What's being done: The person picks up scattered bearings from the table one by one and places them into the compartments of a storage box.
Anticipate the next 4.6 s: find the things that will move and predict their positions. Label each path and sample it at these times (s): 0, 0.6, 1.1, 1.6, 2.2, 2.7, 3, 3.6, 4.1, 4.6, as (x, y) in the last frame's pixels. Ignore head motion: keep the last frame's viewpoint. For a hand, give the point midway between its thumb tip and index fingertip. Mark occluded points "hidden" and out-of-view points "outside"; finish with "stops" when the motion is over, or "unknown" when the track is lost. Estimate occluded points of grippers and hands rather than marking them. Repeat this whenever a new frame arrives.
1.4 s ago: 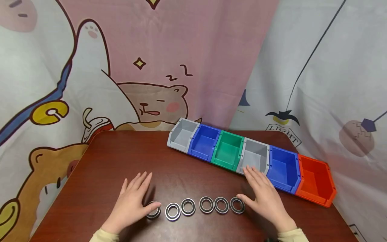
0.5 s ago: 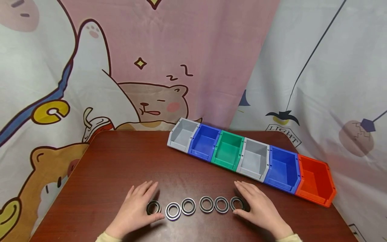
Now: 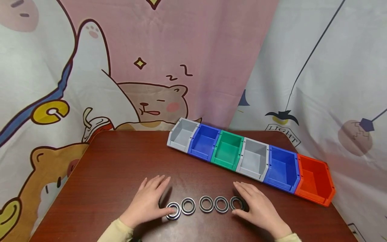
row of joined multicolored storage bins: (241, 155) (241, 155) (241, 155) (241, 155) (241, 155) (241, 155) (240, 156) (237, 156) (221, 151) (198, 154)
left hand: (174, 195) (192, 175) (195, 158) (194, 148) (196, 145) (194, 144) (193, 145) (187, 148) (166, 145) (140, 155)
right hand: (236, 199) (250, 189) (274, 176) (293, 173) (300, 173) (303, 175) (303, 175) (300, 171) (281, 163) (258, 157)

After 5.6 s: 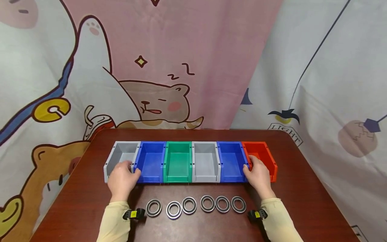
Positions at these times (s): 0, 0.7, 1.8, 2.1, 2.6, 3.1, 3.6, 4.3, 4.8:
metal ring bearing: (239, 204) (239, 204) (239, 204) (239, 204) (239, 205) (251, 191) (263, 167) (256, 165) (254, 165)
left hand: (135, 168) (135, 169) (139, 158) stops
right hand: (250, 161) (245, 168) (234, 204) (234, 205) (235, 207) (248, 192) (260, 168) (252, 166) (254, 164)

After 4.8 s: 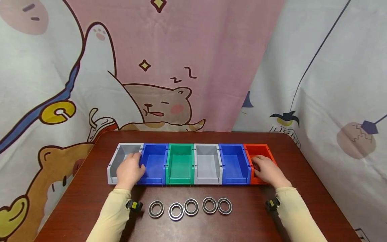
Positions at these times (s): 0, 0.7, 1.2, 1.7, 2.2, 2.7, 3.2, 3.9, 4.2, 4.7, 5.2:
metal ring bearing: (224, 206) (224, 206) (224, 206) (225, 206) (228, 206) (237, 174) (231, 165) stops
right hand: (255, 166) (247, 179) (227, 202) (221, 209) (225, 206) (235, 175) (229, 165) (228, 167) (230, 164) (229, 168) (215, 190)

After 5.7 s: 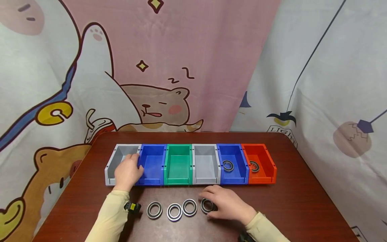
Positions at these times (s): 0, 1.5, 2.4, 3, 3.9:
metal ring bearing: (207, 206) (209, 167) (202, 167) stops
right hand: (204, 207) (207, 170) (202, 169) (201, 169) (248, 155)

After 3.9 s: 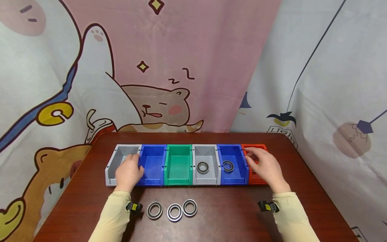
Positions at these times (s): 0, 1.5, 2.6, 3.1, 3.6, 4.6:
metal ring bearing: (155, 210) (155, 210) (155, 210) (155, 210) (155, 210) (162, 200)
left hand: (140, 162) (140, 162) (161, 173) (167, 199) (163, 211) (167, 203)
right hand: (248, 155) (272, 158) stops

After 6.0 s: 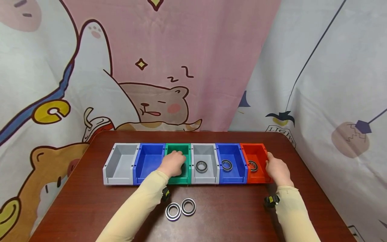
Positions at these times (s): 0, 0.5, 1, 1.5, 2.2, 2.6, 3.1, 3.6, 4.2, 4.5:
metal ring bearing: (173, 211) (173, 211) (173, 211) (173, 211) (173, 211) (174, 211) (174, 211) (169, 208) (146, 172) (147, 161)
left hand: (182, 168) (184, 168) (185, 163) (187, 173) (183, 199) (182, 212) (176, 216) (169, 211) (151, 174) (151, 164)

